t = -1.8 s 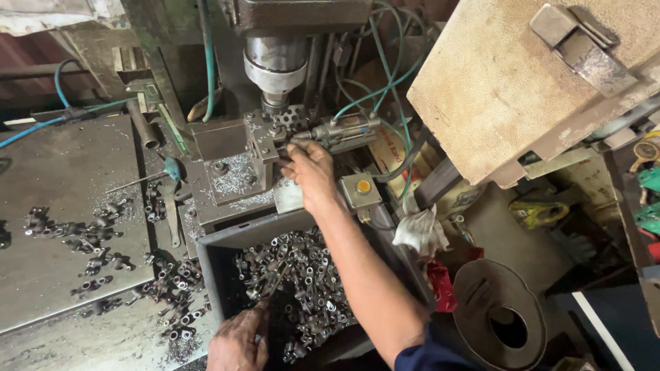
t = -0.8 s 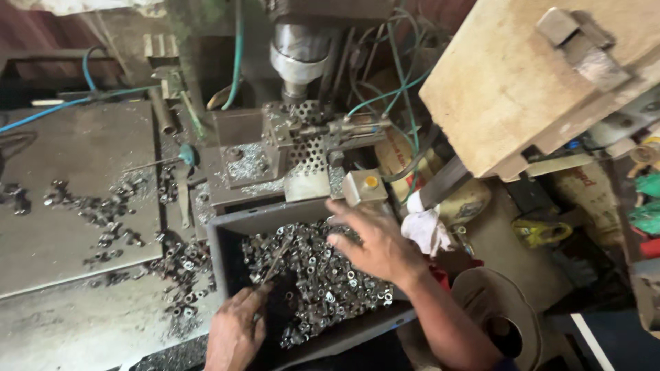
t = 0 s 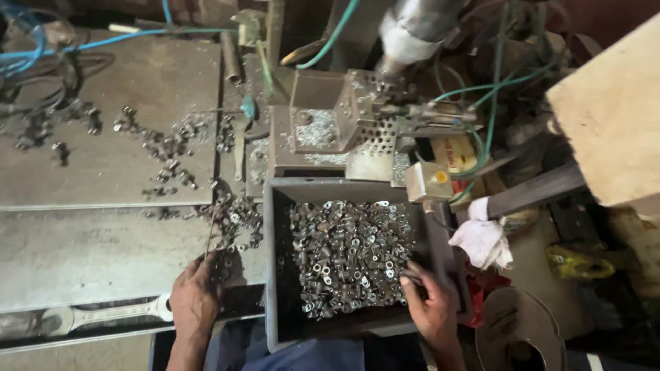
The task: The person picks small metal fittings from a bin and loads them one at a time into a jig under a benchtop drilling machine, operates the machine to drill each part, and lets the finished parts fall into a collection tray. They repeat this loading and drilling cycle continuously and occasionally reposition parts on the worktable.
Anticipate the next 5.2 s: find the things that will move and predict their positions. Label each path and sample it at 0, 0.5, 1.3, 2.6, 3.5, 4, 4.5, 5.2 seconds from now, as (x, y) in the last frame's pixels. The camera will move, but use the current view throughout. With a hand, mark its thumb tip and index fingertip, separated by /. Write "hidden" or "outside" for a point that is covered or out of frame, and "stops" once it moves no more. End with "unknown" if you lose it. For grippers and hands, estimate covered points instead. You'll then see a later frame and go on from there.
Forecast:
thin screwdriver-like tool: (208, 247) (212, 255) (316, 263) (327, 148) (320, 220) (310, 243) (309, 243) (314, 239)
small metal fitting: hidden (219, 262) (331, 282) (455, 259) (431, 249) (383, 121) (378, 110) (378, 110)
left hand: (210, 284)/(211, 254) (220, 275)/(218, 257) (324, 277)/(323, 280) (324, 158)/(332, 148) (310, 231)/(317, 221) (296, 267)/(309, 243) (296, 267)/(309, 242) (301, 262)/(312, 235)
right hand: (404, 281)/(408, 264) (411, 270)/(417, 250) (333, 290)/(333, 268) (436, 270)/(441, 261) (421, 251)/(420, 240) (376, 128)/(376, 129) (368, 136)/(367, 127) (426, 196)/(440, 177)

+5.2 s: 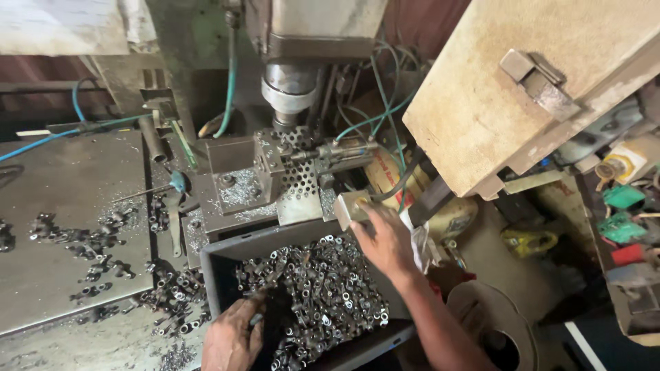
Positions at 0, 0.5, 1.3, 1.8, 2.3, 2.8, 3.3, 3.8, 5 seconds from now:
thin screwdriver-like tool: (266, 294) (260, 292) hidden hidden (170, 289) (292, 288) (261, 292) (244, 203) (261, 305)
small metal fitting: hidden hidden hidden hidden hidden (304, 304) (389, 274) (391, 286) (286, 159)
left hand: (258, 321)/(263, 290) (253, 312)/(256, 291) (178, 309)/(176, 285) (176, 318)/(177, 280) (185, 294)/(175, 269) (280, 322)/(286, 306) (253, 315)/(253, 296) (245, 212)/(246, 201) (250, 339)/(255, 312)
right hand: (355, 223)/(362, 202) (337, 297)/(337, 273) (399, 295)/(402, 272) (373, 301)/(376, 287) (351, 305)/(350, 290) (313, 294)/(300, 290) (384, 286)/(383, 267) (375, 298)/(382, 284) (305, 189)/(304, 186)

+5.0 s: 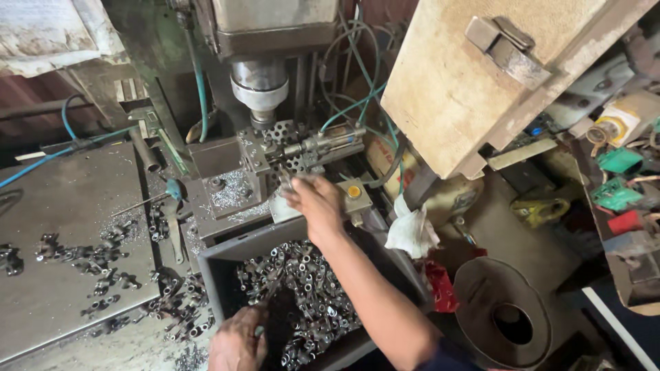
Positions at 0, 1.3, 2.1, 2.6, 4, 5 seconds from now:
thin screwdriver-like tool: (268, 301) (160, 289) (159, 295) (281, 302) (259, 294) (253, 169)
small metal fitting: hidden hidden hidden (292, 306) (377, 262) (393, 268)
left hand: (260, 335)/(262, 309) (176, 311)/(166, 290) (162, 314)/(161, 309) (272, 335)/(282, 316) (255, 319)/(253, 299) (230, 180)/(234, 185)
right hand: (297, 182)/(296, 180) (384, 259)/(393, 236) (391, 276)/(397, 261) (301, 307)/(295, 302) (383, 274)/(379, 268) (387, 277)/(387, 269)

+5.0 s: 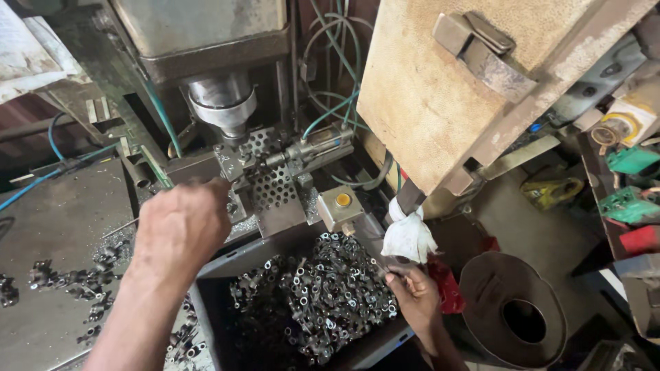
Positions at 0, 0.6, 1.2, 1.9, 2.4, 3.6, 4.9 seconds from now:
thin screwdriver-like tool: (233, 182) (254, 305) (273, 314) (171, 302) (182, 302) (224, 330) outside
small metal fitting: (393, 271) (361, 265) (261, 170) (251, 166) stops
left hand: (209, 197)/(215, 201) (246, 323)/(248, 310) (265, 351)/(266, 318) (191, 330)/(180, 305) (189, 322)/(189, 296) (237, 344)/(238, 329) outside
right hand: (389, 279)/(389, 269) (372, 270)/(369, 260) (277, 168)/(277, 167) (340, 210)/(343, 191) (353, 268)/(361, 242) (330, 317)/(323, 294) (294, 349)/(288, 337)

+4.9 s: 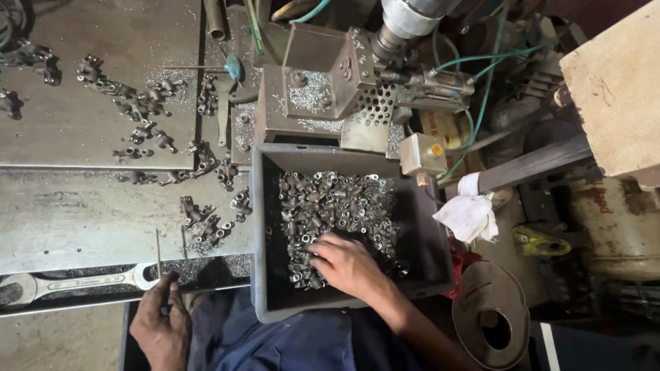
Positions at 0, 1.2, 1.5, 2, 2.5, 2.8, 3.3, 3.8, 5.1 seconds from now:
thin screwdriver-like tool: (160, 268) (145, 284) (140, 283) (141, 293) (141, 300) (137, 299) (297, 238) (295, 233) (146, 273)
small metal fitting: hidden hidden hidden hidden hidden (309, 224) (300, 261) (317, 266) hidden
left hand: (174, 286)/(170, 273) (157, 302)/(156, 294) (154, 304)/(154, 295) (153, 311)/(154, 303) (156, 319)/(152, 309) (155, 319)/(153, 307) (291, 268)/(297, 255) (296, 274)/(295, 249) (156, 301)/(158, 291)
right hand: (311, 262)/(309, 250) (312, 260)/(311, 252) (307, 267)/(312, 262) (299, 264)/(298, 262) (289, 257)/(293, 254) (313, 218)/(308, 217) (313, 265)/(307, 254) (335, 273)/(327, 255) (311, 258)/(319, 251)

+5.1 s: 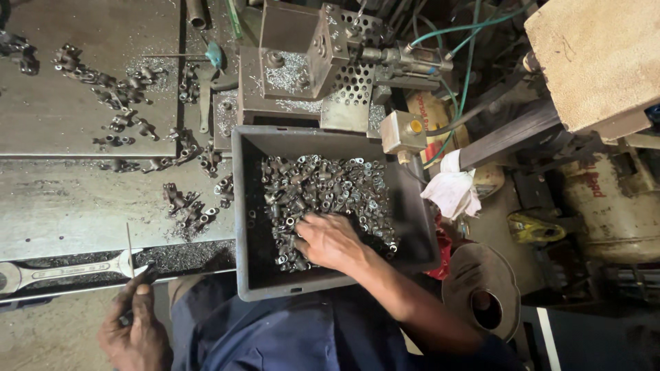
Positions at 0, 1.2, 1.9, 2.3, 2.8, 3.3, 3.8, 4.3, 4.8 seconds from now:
thin screwdriver-like tool: (131, 262) (212, 227) (118, 270) (123, 269) (124, 266) (271, 231) (301, 209) (330, 60) (261, 185)
small metal fitting: hidden hidden hidden hidden (278, 242) (290, 248) (323, 242) (333, 234) (354, 192)
left hand: (142, 288)/(144, 280) (209, 259)/(210, 247) (130, 295)/(130, 288) (136, 292)/(134, 283) (137, 288)/(136, 283) (269, 265)/(268, 252) (306, 220)/(310, 200) (304, 57)/(296, 72) (260, 194)/(261, 179)
right hand: (298, 244)/(306, 236) (333, 230)/(327, 219) (264, 254)/(266, 249) (266, 259)/(269, 255) (285, 237)/(280, 235) (309, 245)/(298, 237) (334, 242)/(330, 234) (343, 240)/(341, 234) (358, 201)/(353, 191)

